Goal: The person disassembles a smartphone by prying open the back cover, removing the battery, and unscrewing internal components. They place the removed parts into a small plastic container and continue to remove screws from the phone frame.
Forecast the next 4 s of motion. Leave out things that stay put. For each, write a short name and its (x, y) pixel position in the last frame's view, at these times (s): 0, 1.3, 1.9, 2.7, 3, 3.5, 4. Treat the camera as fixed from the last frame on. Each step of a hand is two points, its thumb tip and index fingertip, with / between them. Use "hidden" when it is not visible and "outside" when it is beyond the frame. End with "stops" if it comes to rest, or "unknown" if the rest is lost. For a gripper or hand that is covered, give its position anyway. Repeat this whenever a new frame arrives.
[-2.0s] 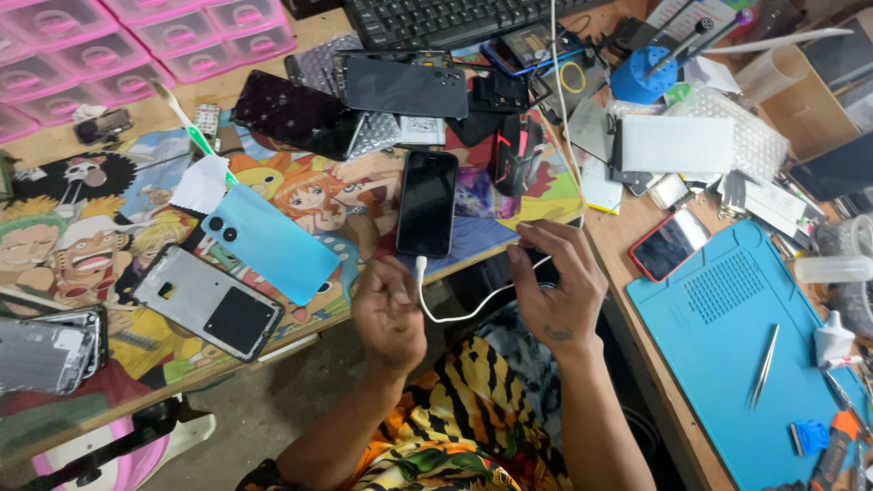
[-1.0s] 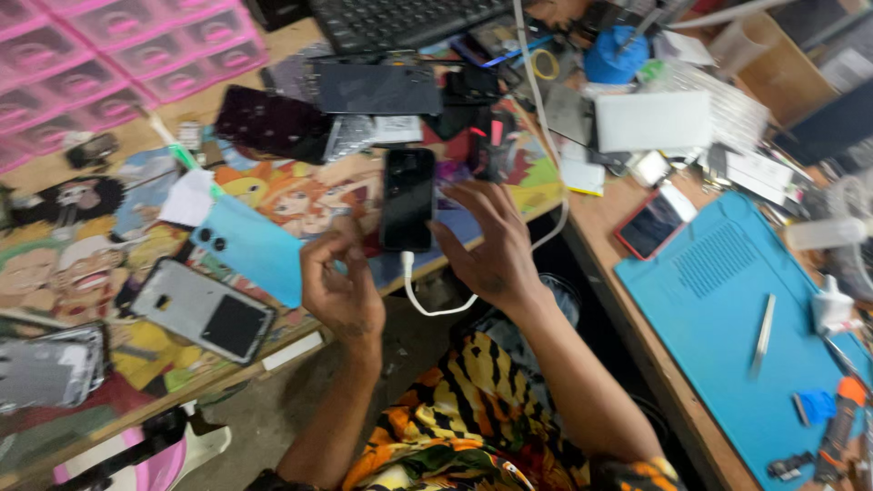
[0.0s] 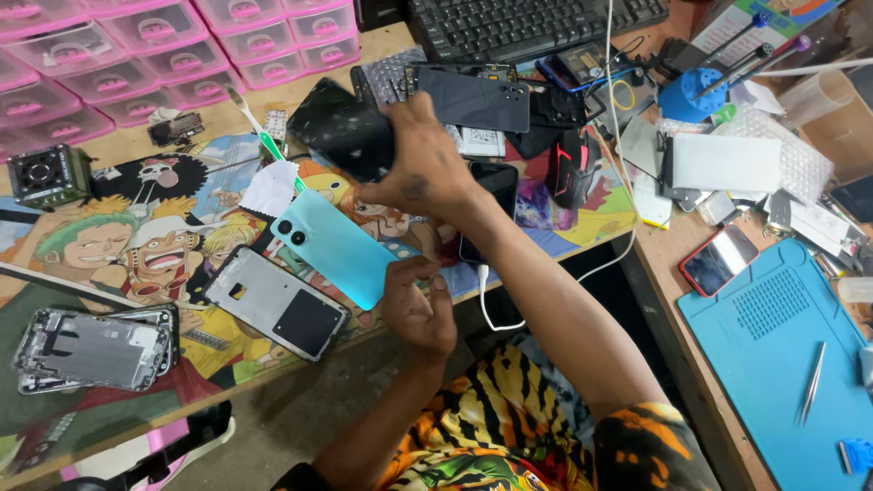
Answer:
black smartphone with cracked screen: (348, 132) outside outside outside outside outside outside
left hand: (436, 274)/(430, 264) (764, 389)/(779, 361) (757, 390)/(768, 375) (796, 323)/(813, 314) (793, 324)/(815, 323) (775, 325)/(795, 319) (759, 327)/(769, 332)
right hand: (364, 192)/(388, 109) (796, 350)/(835, 331) (792, 356)/(840, 341) (772, 392)/(821, 360) (754, 400)/(816, 361) (758, 403)/(826, 356) (780, 429)/(807, 348)

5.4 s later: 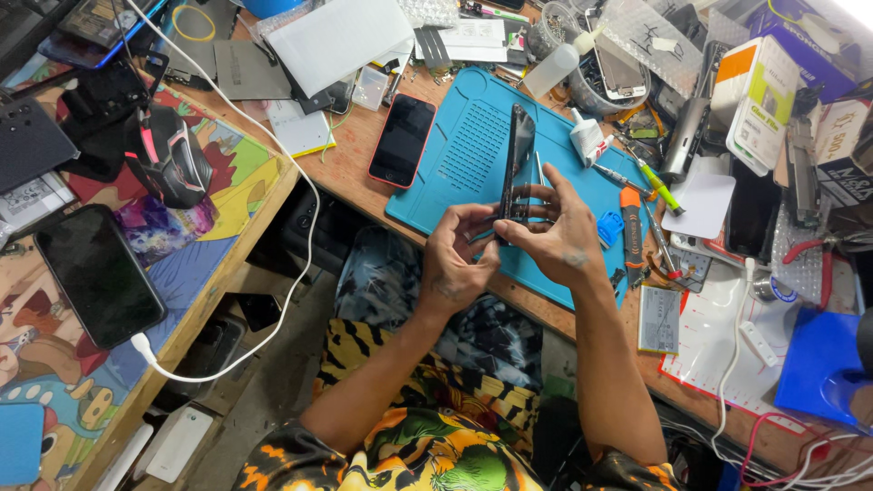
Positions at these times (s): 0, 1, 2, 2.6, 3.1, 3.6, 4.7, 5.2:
black smartphone with cracked screen: (517, 169) (503, 195) (503, 209) (503, 215) (512, 203) (532, 185) (579, 183) (549, 191)
black phone back cover: hidden hidden hidden hidden (484, 218) (494, 209) (488, 198) (505, 201)
left hand: (495, 241)/(489, 210) (482, 187)/(483, 172) (459, 175)/(461, 164) (448, 182)/(453, 177) (440, 175)/(445, 173) (436, 157)/(441, 160) (430, 155)/(429, 144) (477, 161)/(443, 119)
right hand: (501, 226)/(548, 164) (487, 258)/(535, 177) (500, 276)/(529, 189) (518, 277)/(530, 191) (537, 251)/(533, 190) (561, 223)/(538, 184) (622, 192)/(569, 175) (623, 187)/(546, 186)

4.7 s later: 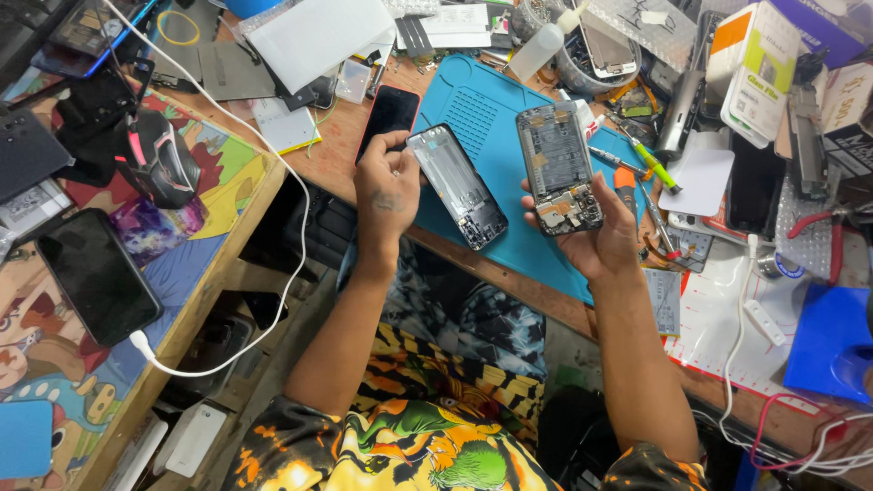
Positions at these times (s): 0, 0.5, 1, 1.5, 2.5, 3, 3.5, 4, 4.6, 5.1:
black smartphone with cracked screen: (559, 168) (530, 178) (506, 199) (508, 211) (507, 214) (501, 216) (483, 207) (474, 200) (456, 167) (444, 167)
black phone back cover: (457, 187) (466, 188) (471, 162) stops
small phone motherboard: (567, 210) (555, 217) (555, 211) (540, 171) (544, 172) (551, 163) (572, 149) (579, 146) (617, 132) (546, 143)
left hand: (409, 149)/(407, 138) (452, 152)/(417, 112) (461, 172)/(458, 156) (492, 244)/(472, 212) (495, 245)/(472, 217) (490, 246)/(467, 217) (472, 239)/(449, 212) (463, 234)/(440, 208) (458, 202)/(437, 185) (448, 200)/(428, 184)
right hand: (602, 173)/(550, 160) (603, 168)/(527, 173) (604, 155)/(534, 178) (571, 188)/(567, 158) (560, 185)/(569, 176) (564, 179)/(575, 173) (581, 171)/(591, 164) (588, 168)/(600, 160) (634, 145)/(643, 135) (575, 154)/(579, 144)

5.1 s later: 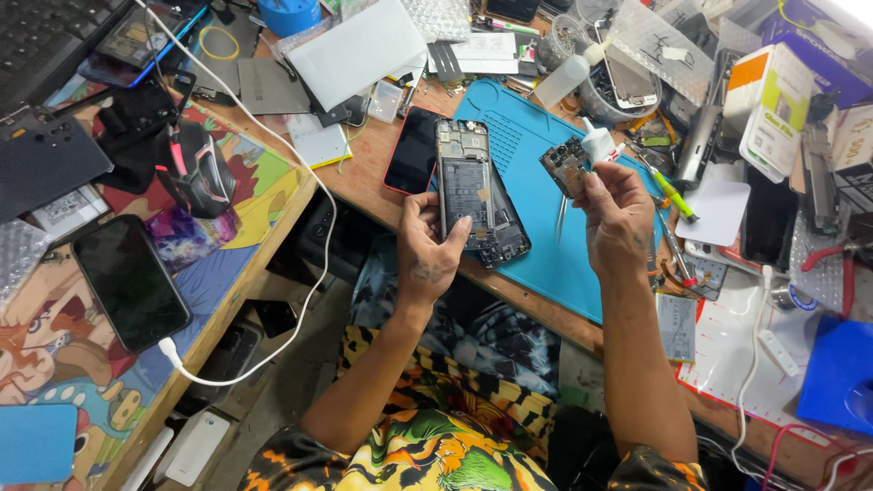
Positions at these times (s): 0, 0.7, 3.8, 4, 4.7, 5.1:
black smartphone with cracked screen: (465, 184) (411, 196) (487, 191) stops
small phone motherboard: (569, 166) (502, 113) (533, 148) stops
clear plastic container with hinged lid: hidden hidden hidden outside (676, 272) (691, 274)
left hand: (467, 216)/(447, 199) (414, 233)/(392, 218) (435, 208)/(424, 180) (443, 216)/(431, 187) (648, 244)/(648, 221) (682, 224)/(667, 222)
right hand: (593, 177)/(597, 168) (521, 116)/(525, 108) unknown

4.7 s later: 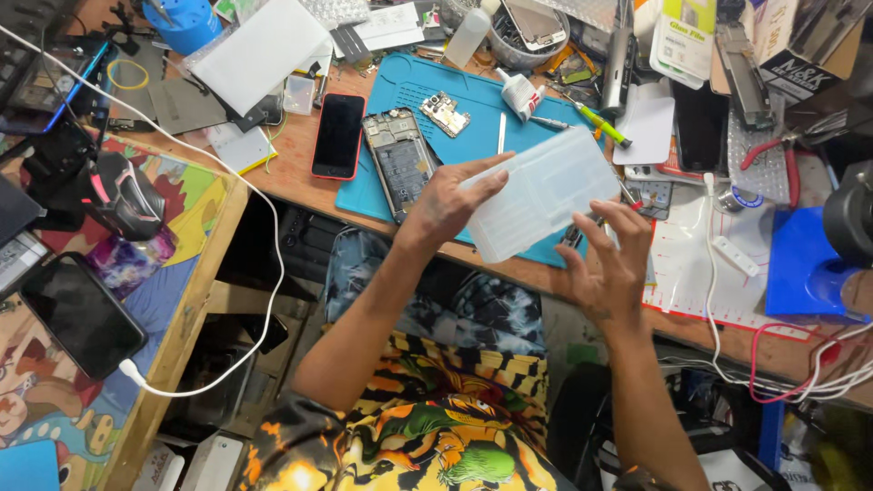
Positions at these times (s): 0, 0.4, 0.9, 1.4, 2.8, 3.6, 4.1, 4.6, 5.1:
small phone motherboard: (445, 113) (445, 113) (445, 113) (445, 113) (445, 113) (445, 113) (445, 113) (445, 113) (417, 126)
clear plastic container with hinged lid: (540, 195) (564, 196) (635, 163) (613, 163) (529, 227) (525, 198) stops
small black phone speaker module: (570, 239) (570, 239) (547, 233) (577, 221) hidden hidden hidden hidden hidden
left hand: (507, 177)/(512, 155) (540, 149)/(543, 153) (550, 257)/(544, 220) (581, 264)/(587, 230) (516, 197)/(496, 164) (511, 116)/(473, 98) (361, 141)/(362, 131) (458, 262)/(445, 258) (460, 254)/(457, 246)
right hand: (559, 245)/(578, 221) (582, 229)/(593, 220) (631, 220)/(663, 222) (610, 224)/(640, 224) (516, 278)/(524, 276) (517, 275)/(523, 271) (512, 265)/(534, 244) (430, 145)/(452, 121) (413, 148)/(437, 116)

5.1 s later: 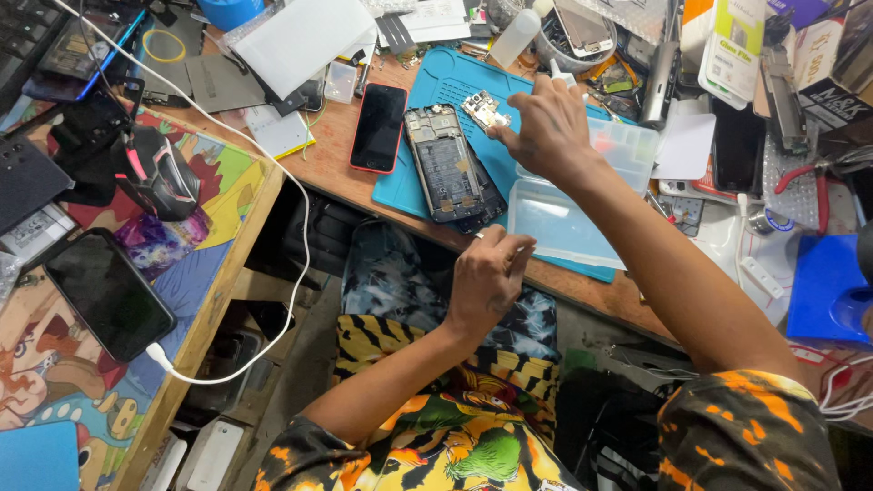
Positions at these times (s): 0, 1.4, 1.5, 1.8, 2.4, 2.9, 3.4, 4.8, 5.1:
black smartphone with cracked screen: (445, 162) (445, 162) (445, 162) (445, 162) (445, 162) (447, 156) (447, 155) (464, 181) (466, 184)
small phone motherboard: (486, 112) (614, 211) (623, 232) (617, 242) (615, 233) (616, 208) (603, 148) (606, 155) (606, 155)
clear plastic container with hinged lid: (584, 195) (584, 195) (584, 195) (584, 195) (596, 193) (606, 167) (588, 111) stops
left hand: (533, 249)/(529, 241) (543, 262)/(539, 256) (543, 263)/(540, 257) (547, 264)/(536, 257) (540, 257)/(536, 244) (461, 193)/(417, 154) (455, 191)/(408, 148) (472, 230)/(451, 203) (475, 231)/(454, 204)
right hand: (488, 135)/(516, 106) (621, 215)/(635, 219) (626, 239)/(638, 247) (614, 254)/(627, 260) (571, 279)/(581, 261) (564, 229)/(564, 226) (556, 178)/(562, 169) (494, 199)/(499, 189) (496, 198)/(500, 194)

